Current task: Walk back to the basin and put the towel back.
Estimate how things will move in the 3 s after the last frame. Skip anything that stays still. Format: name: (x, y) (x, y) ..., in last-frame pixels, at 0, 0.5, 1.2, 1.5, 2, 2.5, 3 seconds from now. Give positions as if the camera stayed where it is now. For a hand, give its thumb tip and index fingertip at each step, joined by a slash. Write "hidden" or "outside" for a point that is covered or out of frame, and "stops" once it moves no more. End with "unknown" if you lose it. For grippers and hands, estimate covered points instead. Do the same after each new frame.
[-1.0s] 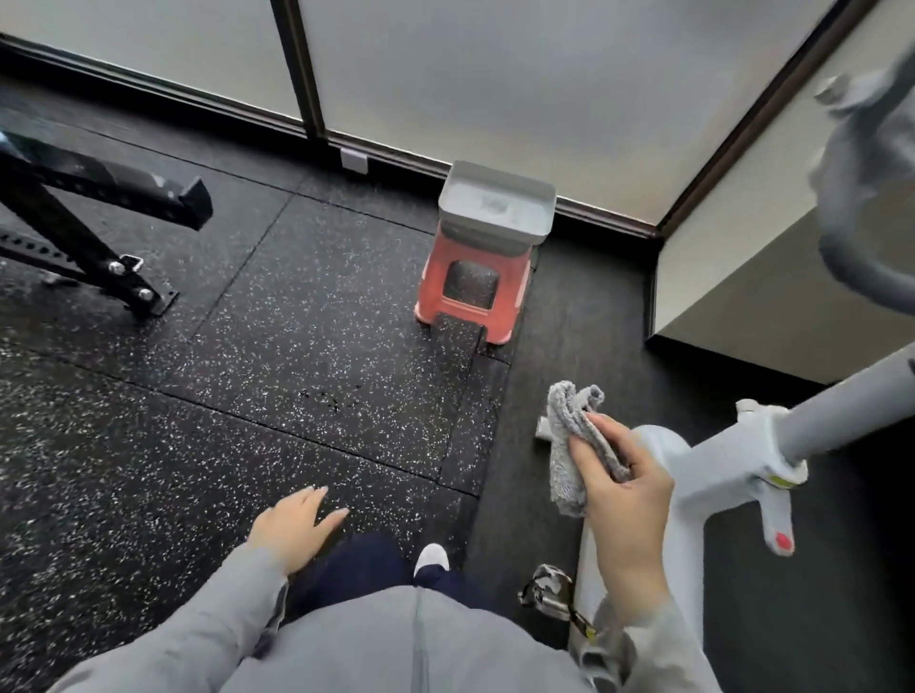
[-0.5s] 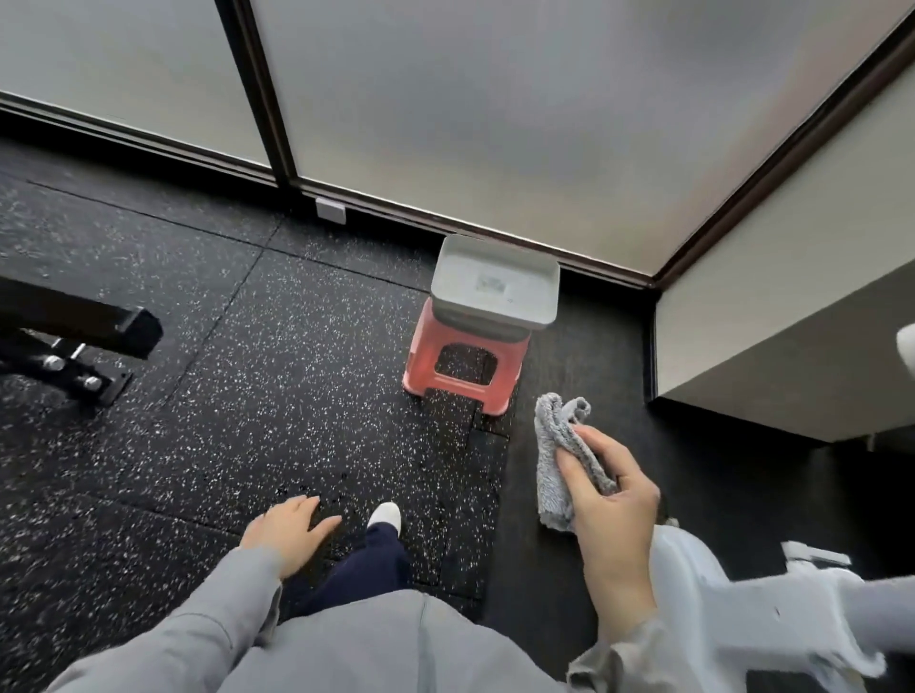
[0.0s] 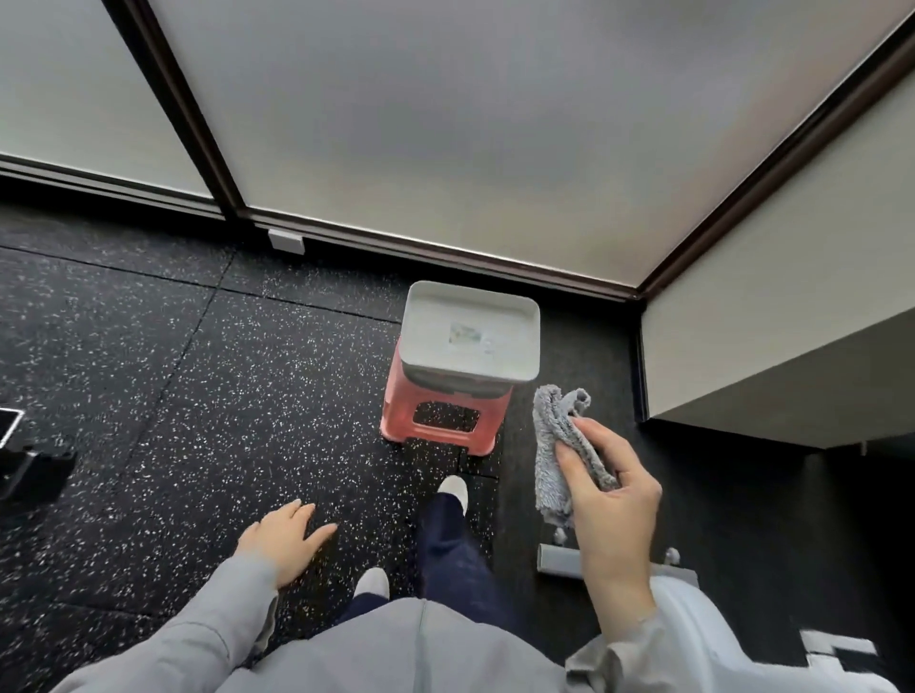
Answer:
gray towel: (560, 450) (595, 286) (527, 208) (512, 204) (511, 238) (495, 296) (470, 336)
left hand: (331, 520)/(310, 498) (407, 381)/(382, 366) (517, 179)/(521, 191) (490, 176)/(502, 180) (481, 197)/(495, 206) (469, 275)/(467, 284) (455, 318)/(449, 323)
right hand: (557, 446)/(571, 420) (589, 288)/(601, 260) (526, 206)/(527, 183) (533, 195)/(531, 170) (538, 219)/(524, 220) (515, 284)/(509, 277) (486, 328)/(486, 330)

